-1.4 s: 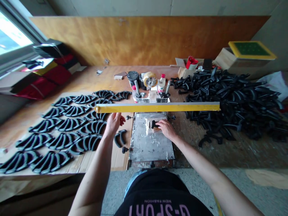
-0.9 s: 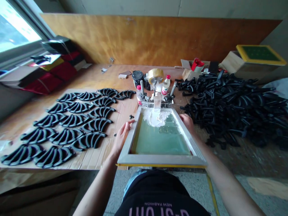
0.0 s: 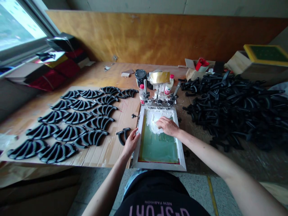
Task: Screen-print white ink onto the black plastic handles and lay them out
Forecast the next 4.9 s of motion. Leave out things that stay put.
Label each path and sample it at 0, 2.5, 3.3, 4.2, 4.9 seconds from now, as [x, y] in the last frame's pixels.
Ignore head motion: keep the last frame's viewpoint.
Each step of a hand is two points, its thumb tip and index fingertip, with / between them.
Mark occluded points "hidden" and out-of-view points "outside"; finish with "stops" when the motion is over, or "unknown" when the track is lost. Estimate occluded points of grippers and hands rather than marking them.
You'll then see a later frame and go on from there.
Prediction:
aluminium screen-printing frame with green mesh: [159, 138] [163, 134] [159, 138] [169, 113] [169, 110]
small ink-covered squeegee: [156, 124] [162, 102] [159, 126] [165, 99] [165, 99]
curved black plastic handle: hidden hidden hidden [161, 126] [112, 148]
left hand: [140, 134]/[138, 129] [132, 124]/[137, 123] [140, 136]/[139, 132] [130, 108]/[135, 108] [114, 143]/[116, 152]
right hand: [161, 125]/[159, 127] [179, 119]/[175, 118] [162, 128]/[160, 130] [174, 118]/[173, 118] [205, 124]/[200, 121]

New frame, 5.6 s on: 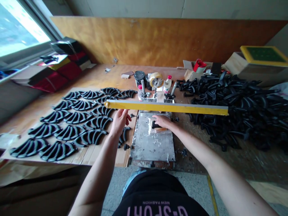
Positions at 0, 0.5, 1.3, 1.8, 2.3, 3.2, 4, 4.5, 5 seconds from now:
aluminium screen-printing frame with green mesh: [163, 107] [157, 135] [156, 136] [156, 137] [167, 104] [156, 102] stops
small ink-covered squeegee: [160, 96] [160, 96] [155, 125] [157, 108] [159, 97] stops
curved black plastic handle: [126, 133] [126, 133] [126, 133] [126, 133] [125, 132] [122, 130] [122, 130] [118, 130] [113, 126]
curved black plastic handle: [122, 137] [122, 137] [122, 137] [122, 137] [120, 136] [117, 135] [117, 134] [112, 133] [107, 128]
curved black plastic handle: [116, 139] [116, 139] [116, 139] [116, 139] [116, 139] [116, 139] [113, 138] [108, 136] [103, 132]
curved black plastic handle: [110, 144] [110, 142] [110, 142] [110, 142] [110, 142] [110, 142] [108, 143] [106, 142] [100, 137]
curved black plastic handle: [157, 125] hidden hidden hidden [158, 125] [102, 153] [102, 149] [101, 148] [94, 143]
left hand: [127, 109]/[130, 112] [130, 124]/[135, 124] [137, 135]/[136, 131] [136, 133]/[135, 128] [127, 104]/[134, 104] [106, 152]/[110, 157] [107, 149]/[112, 154] [107, 149]/[112, 153] [104, 148]/[110, 148]

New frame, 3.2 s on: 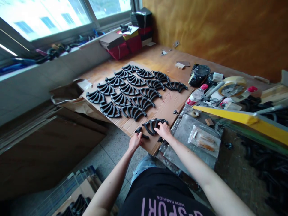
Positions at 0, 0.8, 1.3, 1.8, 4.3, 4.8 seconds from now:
curved black plastic handle: [163, 122] [163, 122] [161, 121] [160, 115] hidden hidden
curved black plastic handle: [157, 124] [157, 123] [155, 120] [155, 115] hidden hidden
curved black plastic handle: [152, 127] [152, 125] [151, 122] [150, 116] hidden hidden
curved black plastic handle: [148, 129] [147, 126] [146, 125] [145, 118] hidden hidden
curved black plastic handle: [141, 133] [141, 127] [140, 126] [139, 118] hidden hidden
curved black plastic handle: hidden hidden hidden hidden [284, 195] [262, 183]
left hand: [141, 132]/[142, 138] [143, 130]/[145, 136] [143, 130]/[145, 136] [143, 129]/[146, 131] unknown
right hand: [156, 129]/[158, 125] [158, 128]/[159, 128] [150, 134]/[150, 128] [148, 128]/[150, 123] [281, 189]/outside [259, 179]/[257, 178]

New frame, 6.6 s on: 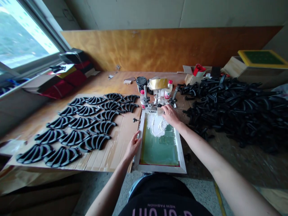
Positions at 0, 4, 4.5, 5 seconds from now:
aluminium screen-printing frame with green mesh: [160, 142] [164, 120] [164, 120] [163, 134]
small ink-covered squeegee: [161, 111] [158, 106] stops
left hand: [142, 138]/[139, 132] [131, 114]/[138, 113] [133, 116]/[136, 115] [134, 129]/[139, 130]
right hand: [162, 114]/[160, 108] [156, 136]/[154, 127] [158, 136]/[155, 131] [181, 116]/[179, 113]

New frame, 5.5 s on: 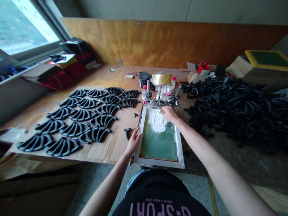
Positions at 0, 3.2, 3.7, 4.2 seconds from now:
aluminium screen-printing frame with green mesh: [160, 137] [166, 120] [167, 116] [164, 130]
small ink-covered squeegee: [162, 112] [164, 101] stops
left hand: [141, 134]/[140, 129] [132, 113]/[138, 111] [132, 110]/[138, 110] [132, 119]/[138, 121]
right hand: [163, 113]/[162, 112] [164, 132]/[162, 129] [155, 136]/[152, 128] [183, 119]/[182, 111]

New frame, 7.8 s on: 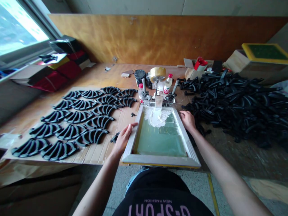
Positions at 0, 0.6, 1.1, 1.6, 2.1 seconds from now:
aluminium screen-printing frame with green mesh: [160, 134] [159, 135] [159, 135] [165, 109] [158, 105]
small ink-covered squeegee: [159, 101] [156, 125] [156, 120] [159, 96] [159, 96]
curved black plastic handle: hidden hidden hidden [160, 124] [138, 140]
left hand: [133, 126]/[137, 124] [139, 135]/[137, 130] [139, 134]/[137, 129] [128, 104]/[134, 104] [137, 137]/[141, 141]
right hand: [179, 113]/[177, 108] [162, 125]/[160, 127] [157, 123]/[155, 121] [174, 112]/[173, 113] [160, 135]/[156, 135]

